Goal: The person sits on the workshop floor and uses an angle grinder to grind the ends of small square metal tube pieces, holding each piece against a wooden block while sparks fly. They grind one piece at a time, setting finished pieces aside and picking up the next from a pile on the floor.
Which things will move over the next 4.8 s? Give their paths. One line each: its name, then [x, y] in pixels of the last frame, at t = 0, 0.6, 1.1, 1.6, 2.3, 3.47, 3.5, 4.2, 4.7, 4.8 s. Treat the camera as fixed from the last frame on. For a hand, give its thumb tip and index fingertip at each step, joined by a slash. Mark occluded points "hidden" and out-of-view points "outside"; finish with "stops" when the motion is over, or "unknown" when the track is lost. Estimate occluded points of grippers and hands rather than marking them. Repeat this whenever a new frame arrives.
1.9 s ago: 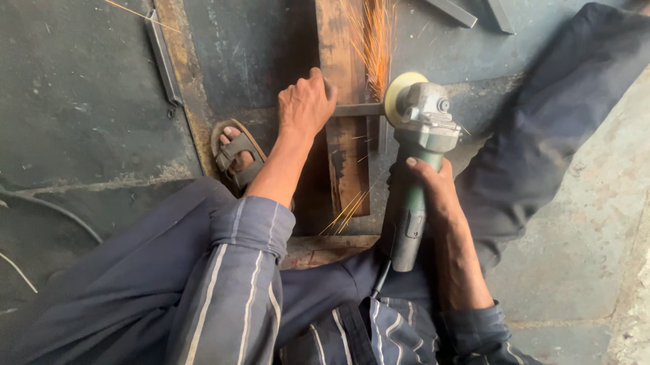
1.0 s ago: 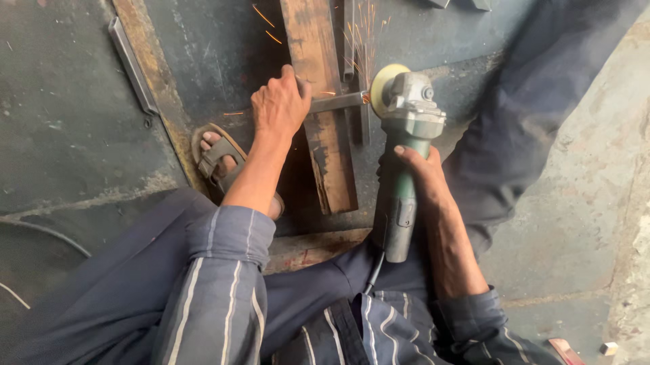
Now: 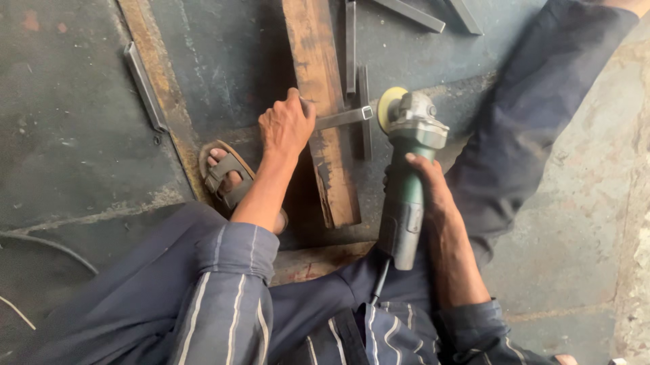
green angle grinder: [410, 174] [410, 184] [425, 181] [412, 183] [387, 187] [403, 173] [402, 173] [408, 173] stops
square metal tube piece: [327, 122] [323, 117] [309, 116] [312, 103] [308, 127] [317, 127] stops
left hand: [305, 101]/[295, 105] [302, 95]/[294, 102] [289, 89]/[261, 100] [316, 106]/[328, 84] [315, 69]/[279, 43] [327, 74]/[292, 49] [327, 73]/[293, 50] [330, 76]/[294, 53] [330, 78]/[296, 58] [329, 79]/[298, 59]
right hand: [412, 157]/[398, 159] [419, 162]/[391, 163] [442, 158]/[412, 159] [424, 160]/[399, 162] [378, 176]/[375, 170] [395, 169]/[389, 164] [394, 170]/[388, 164] [403, 171]/[393, 165] stops

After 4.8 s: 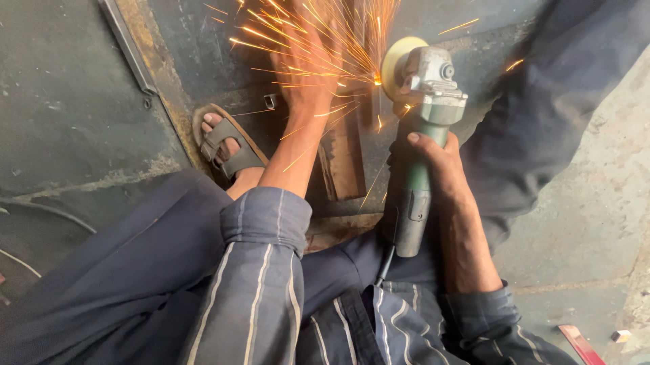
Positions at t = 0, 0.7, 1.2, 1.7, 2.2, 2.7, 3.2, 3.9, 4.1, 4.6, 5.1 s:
green angle grinder: [421, 142] [430, 152] [426, 159] [432, 159] [416, 152] [422, 153] [438, 154] [462, 146] [465, 141] [460, 111] [418, 147]
square metal tube piece: [323, 91] [329, 91] [324, 89] [323, 87] [318, 91] [325, 89] [325, 85] outside stops
square metal tube piece: [128, 45] [128, 45] [128, 45] [128, 45] [128, 45] [128, 45] [128, 45] [128, 45] [140, 44] [143, 48] [337, 73]
left hand: [336, 31]/[299, 7] [330, 26]/[296, 1] [324, 25]/outside [320, 23]/outside [325, 30]/[290, 1] [327, 27]/outside [333, 55]/[303, 22] outside [150, 50]/[134, 56] [167, 48]/[151, 50] [319, 81]/[320, 56]
right hand: [415, 138]/[405, 136] [440, 138]/[415, 133] [443, 134]/[407, 137] [436, 145]/[419, 141] [407, 141]/[399, 138] [426, 137]/[411, 134] [448, 131]/[425, 130] [483, 122]/[449, 123] [488, 122]/[455, 117] [496, 109]/[438, 99] [428, 128]/[412, 123]

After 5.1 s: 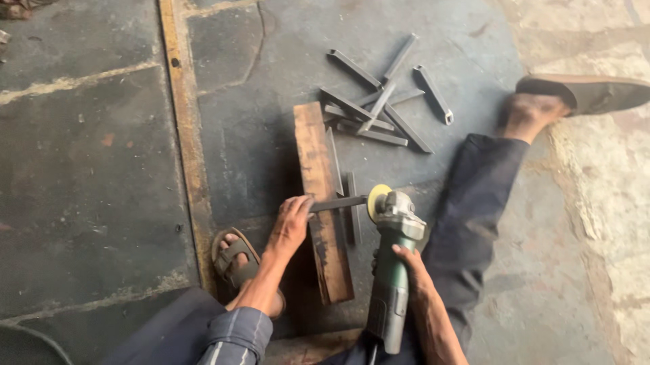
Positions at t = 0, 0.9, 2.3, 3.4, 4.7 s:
square metal tube piece: [327, 206] [320, 208] [314, 215] [310, 215] [318, 214]
left hand: [312, 214]/[314, 197] [310, 176]/[291, 184] [295, 189]/[289, 205] stops
right hand: [397, 247]/[386, 245] [377, 245]/[378, 243] [374, 256]/[373, 249] [372, 257]/[370, 253] [398, 247]/[385, 248]

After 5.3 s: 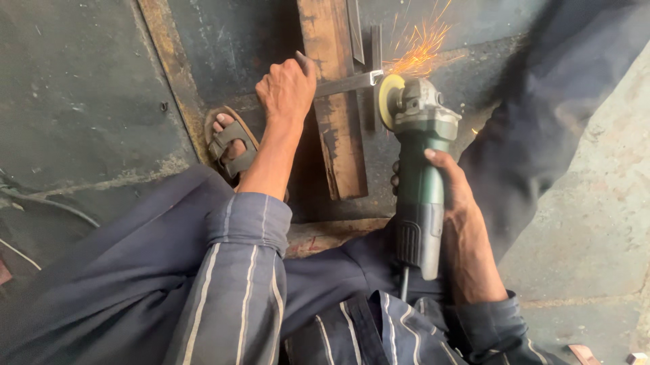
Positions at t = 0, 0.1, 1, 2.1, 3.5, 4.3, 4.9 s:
green angle grinder: [420, 172] [420, 169] [411, 149] [411, 154] [415, 157] [423, 158] [422, 156]
left hand: [301, 52]/[295, 79] [300, 53]/[294, 79] [298, 55]/[292, 81] [296, 53]/[290, 75] [334, 69]/[315, 30] [340, 35]/[289, 5] [347, 33]/[289, 3]
right hand: [431, 152]/[402, 150] [425, 150]/[403, 151] [401, 140]/[396, 136] [408, 141]/[397, 138] [417, 137]/[403, 135] [419, 146]/[409, 143] [418, 148]/[409, 141]

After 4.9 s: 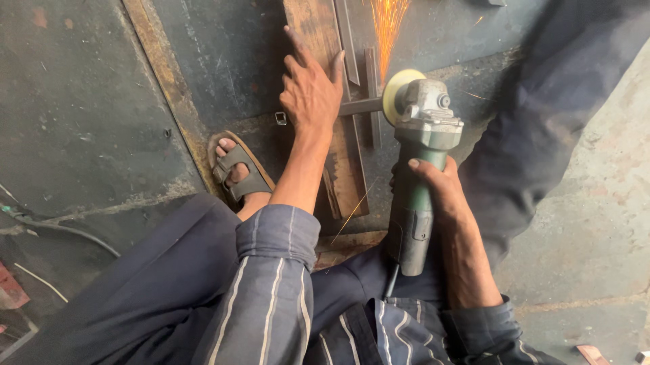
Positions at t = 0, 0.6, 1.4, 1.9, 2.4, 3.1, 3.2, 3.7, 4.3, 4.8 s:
green angle grinder: [420, 170] [423, 170] [423, 160] [426, 163] [421, 171] [419, 167] [422, 166] [424, 161] [429, 160] [427, 157]
left hand: [341, 53]/[283, 28] [342, 53]/[282, 26] [346, 51]/[287, 27] [344, 51]/[290, 28] [342, 53]/[292, 34] [340, 54]/[292, 39] [340, 51]/[293, 37] [341, 56]/[292, 37] [344, 55]/[296, 37] [348, 51]/[299, 35]
right hand: [416, 164]/[407, 155] [418, 162]/[409, 153] [420, 158]/[409, 147] [423, 158]/[412, 150] [414, 163]/[408, 159] [412, 165]/[404, 157] [413, 164]/[406, 153] [416, 160]/[409, 148] [425, 157]/[416, 146] [428, 158]/[418, 144]

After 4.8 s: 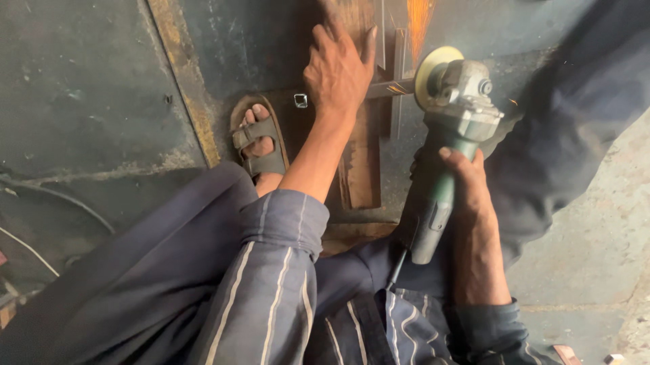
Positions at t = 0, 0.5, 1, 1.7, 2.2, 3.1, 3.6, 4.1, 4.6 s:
green angle grinder: [445, 154] [443, 157] [449, 156] [432, 164] [415, 167] [424, 165] [417, 162] [427, 165] [424, 165]
square metal tube piece: [353, 93] [353, 88] [348, 83] [346, 89] [342, 101] [342, 90] [340, 92] [339, 89] [340, 83]
left hand: [373, 30]/[323, 5] [368, 25]/outside [361, 88]/[361, 61] [347, 90]/[360, 62] [346, 101]/[358, 74] [350, 97]/[353, 68] [343, 95]/[352, 66] [347, 88]/[355, 69] [352, 84]/[358, 60]
right hand: [447, 155]/[435, 139] [446, 140]/[428, 138] [465, 133]/[435, 131] [431, 144]/[420, 141] [406, 149]/[404, 142] [422, 144]/[414, 139] [415, 141]/[405, 136] [433, 141]/[416, 143] [433, 143]/[415, 139]

